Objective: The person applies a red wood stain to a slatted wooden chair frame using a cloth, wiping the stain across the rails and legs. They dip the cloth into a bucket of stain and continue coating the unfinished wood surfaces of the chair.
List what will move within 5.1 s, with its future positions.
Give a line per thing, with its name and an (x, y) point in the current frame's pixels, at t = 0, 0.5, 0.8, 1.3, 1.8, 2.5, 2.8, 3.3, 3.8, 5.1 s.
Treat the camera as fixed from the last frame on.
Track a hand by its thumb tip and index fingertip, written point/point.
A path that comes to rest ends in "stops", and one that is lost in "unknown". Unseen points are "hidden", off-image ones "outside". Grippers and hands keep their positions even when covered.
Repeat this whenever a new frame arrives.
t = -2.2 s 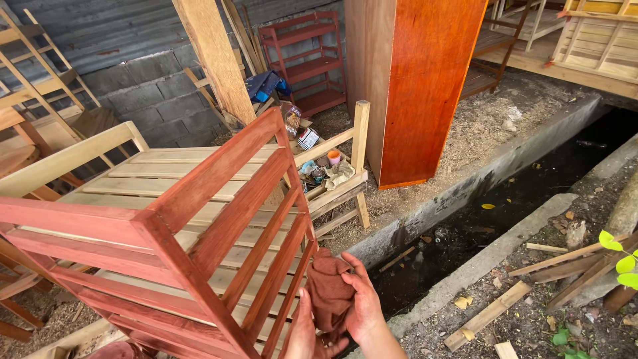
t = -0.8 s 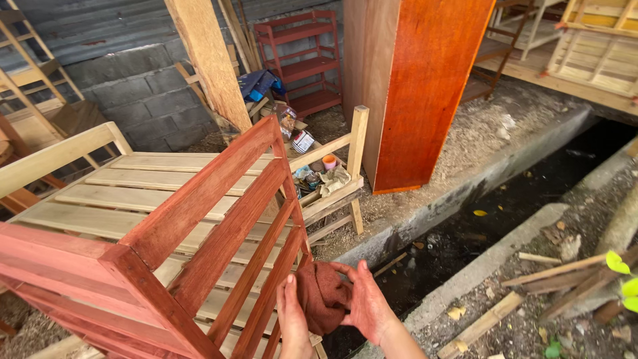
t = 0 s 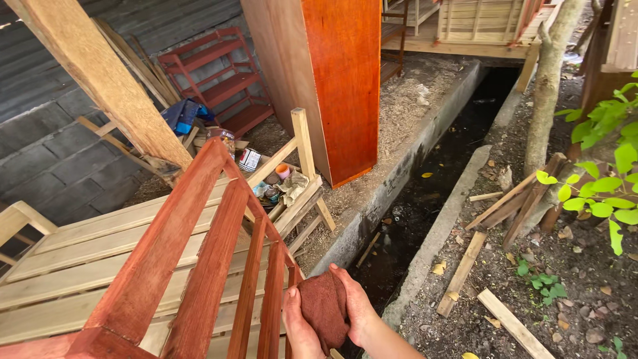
red-brown staining cloth: (324, 307) (342, 320) (338, 315) (334, 273) (291, 252) (288, 244) (268, 215) (299, 265) (321, 303) (332, 320)
left hand: (289, 287)/(307, 280) (312, 297)/(317, 294) (311, 302)/(306, 295) (303, 295)/(301, 283) (300, 309)/(293, 296) (302, 310)/(291, 303) (300, 309)/(287, 305) (313, 319)/(300, 314) (322, 339)/(308, 332) (320, 345)/(301, 339)
right hand: (336, 264)/(321, 277) (361, 279)/(326, 287) (347, 283)/(326, 283) (334, 250)/(330, 256) (288, 252)/(291, 239) (281, 245)/(288, 228) (259, 225)/(264, 202) (292, 275)/(295, 257) (314, 308)/(318, 291) (323, 315)/(329, 306)

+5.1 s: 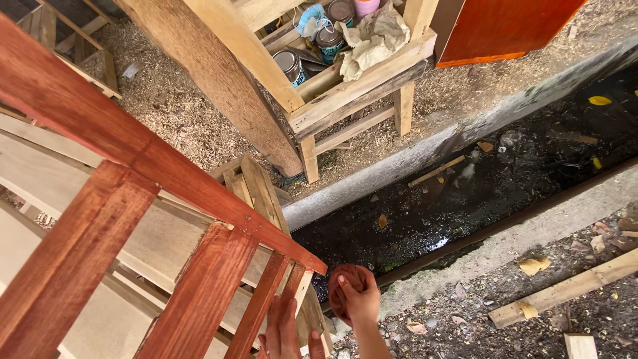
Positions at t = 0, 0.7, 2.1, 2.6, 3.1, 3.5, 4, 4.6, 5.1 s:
red-brown staining cloth: (347, 288) (343, 285) outside outside outside outside outside outside outside
left hand: (311, 328)/(291, 303) outside/(287, 334) outside outside outside outside outside outside outside
right hand: (338, 276)/(353, 265) (334, 274)/(353, 260) outside outside outside outside outside outside outside

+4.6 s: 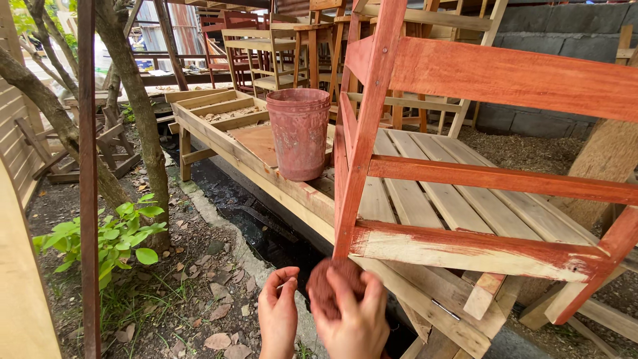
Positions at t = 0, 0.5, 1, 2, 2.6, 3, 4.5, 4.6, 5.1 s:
red-brown staining cloth: (336, 286) (382, 290) (408, 262) (396, 263) (365, 259) (385, 259) (428, 278) (391, 269) (542, 277)
left hand: (293, 279)/(297, 271) (316, 268)/(317, 260) (343, 276)/(329, 261) (343, 275)/(331, 263) (340, 274)/(331, 263) (342, 273)/(333, 261) (341, 274)/(328, 261) (340, 273)/(327, 261) (368, 276)/(348, 259)
right hand: (315, 297)/(332, 273) (356, 296)/(385, 279) (381, 251)/(414, 240) (365, 268)/(389, 251) (347, 272)/(364, 248) (358, 261)/(381, 241) (408, 264)/(441, 254) (363, 261)/(393, 248) (507, 283)/(537, 247)

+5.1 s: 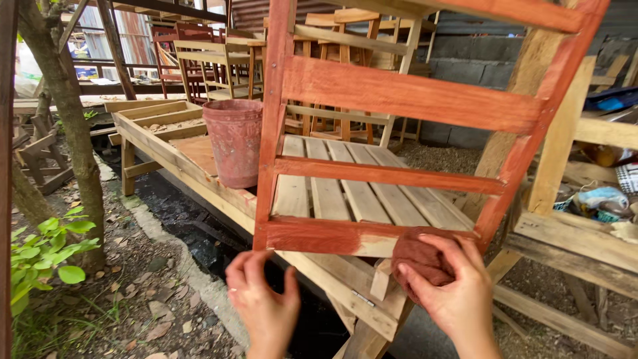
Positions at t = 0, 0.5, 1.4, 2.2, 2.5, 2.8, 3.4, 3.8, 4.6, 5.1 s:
red-brown staining cloth: (423, 259) (442, 247) (473, 255) (421, 256) (463, 262) (456, 268) (476, 286) (416, 259) (391, 241) (364, 244)
left hand: (290, 272)/(270, 257) (390, 286)/(371, 276) (387, 292)/(364, 285) (382, 289)/(348, 257) (381, 288)/(351, 253) (382, 289)/(355, 256) (384, 293)/(356, 257) (389, 290)/(359, 257) (391, 284)/(362, 264) (393, 285)/(366, 259)
right hand: (399, 267)/(419, 235) (438, 270)/(425, 246) (460, 271)/(464, 250) (410, 274)/(424, 249) (439, 261)/(460, 245) (441, 276)/(456, 253) (459, 275)/(486, 262) (404, 273)/(415, 246) (400, 252)/(380, 253) (380, 267)/(366, 260)

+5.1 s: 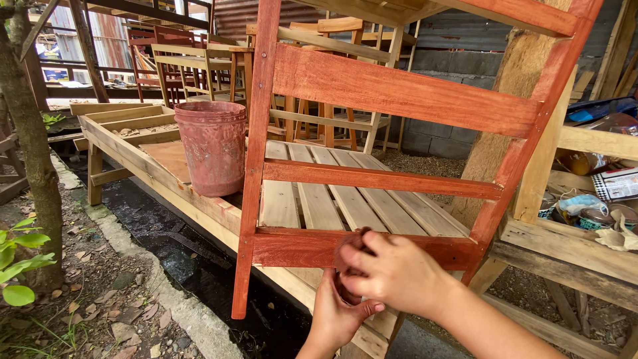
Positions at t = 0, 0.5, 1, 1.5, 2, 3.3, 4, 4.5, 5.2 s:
red-brown staining cloth: (354, 259) (361, 259) (376, 256) (394, 251) (340, 320) (300, 317) (300, 296) (306, 295) (280, 294)
left hand: (385, 302)/(356, 274) (379, 300)/(344, 269) (384, 301)/(345, 266) (382, 295)/(340, 264) (307, 305)/(332, 298) (286, 293)/(268, 289) (315, 298)/(276, 289) (324, 302)/(283, 285) (290, 301)/(255, 292)
right hand: (371, 283)/(356, 277) (371, 284)/(352, 281) (380, 275)/(363, 259) (396, 267)/(379, 251) (334, 329)/(352, 293) (353, 321)/(352, 301) (329, 290)/(347, 268) (342, 282)/(354, 267) (307, 280)/(321, 260)

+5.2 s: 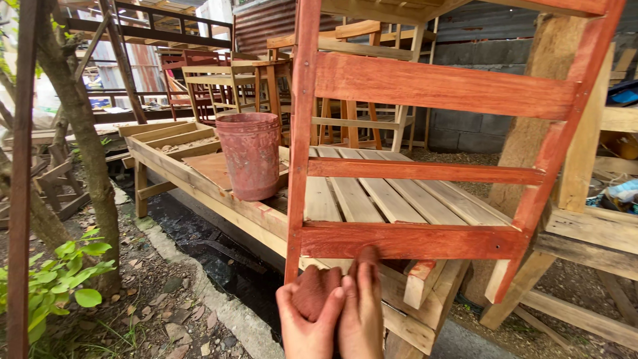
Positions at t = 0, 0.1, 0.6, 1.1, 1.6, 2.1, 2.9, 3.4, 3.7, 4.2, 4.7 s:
red-brown staining cloth: (324, 289) (296, 294) (290, 307) (305, 309) (313, 302) (306, 306) (299, 311) (301, 311) (298, 327) (271, 353) (273, 342)
left hand: (334, 296)/(299, 288) (304, 297)/(273, 293) (299, 305)/(275, 306) (287, 302)/(300, 287) (305, 300)/(316, 287) (296, 301)/(299, 295) (301, 313)/(282, 313) (308, 311)/(290, 309) (301, 322)/(268, 321) (273, 344)/(248, 347) (259, 333)/(228, 338)
right hand: (350, 274)/(361, 256) (317, 282)/(327, 262) (309, 294)/(308, 273) (302, 289)/(313, 284) (324, 291)/(329, 273) (312, 296)/(321, 292) (314, 291)/(314, 279) (324, 297)/(322, 283) (315, 298)/(320, 275) (297, 340)/(292, 306) (308, 341)/(313, 312)

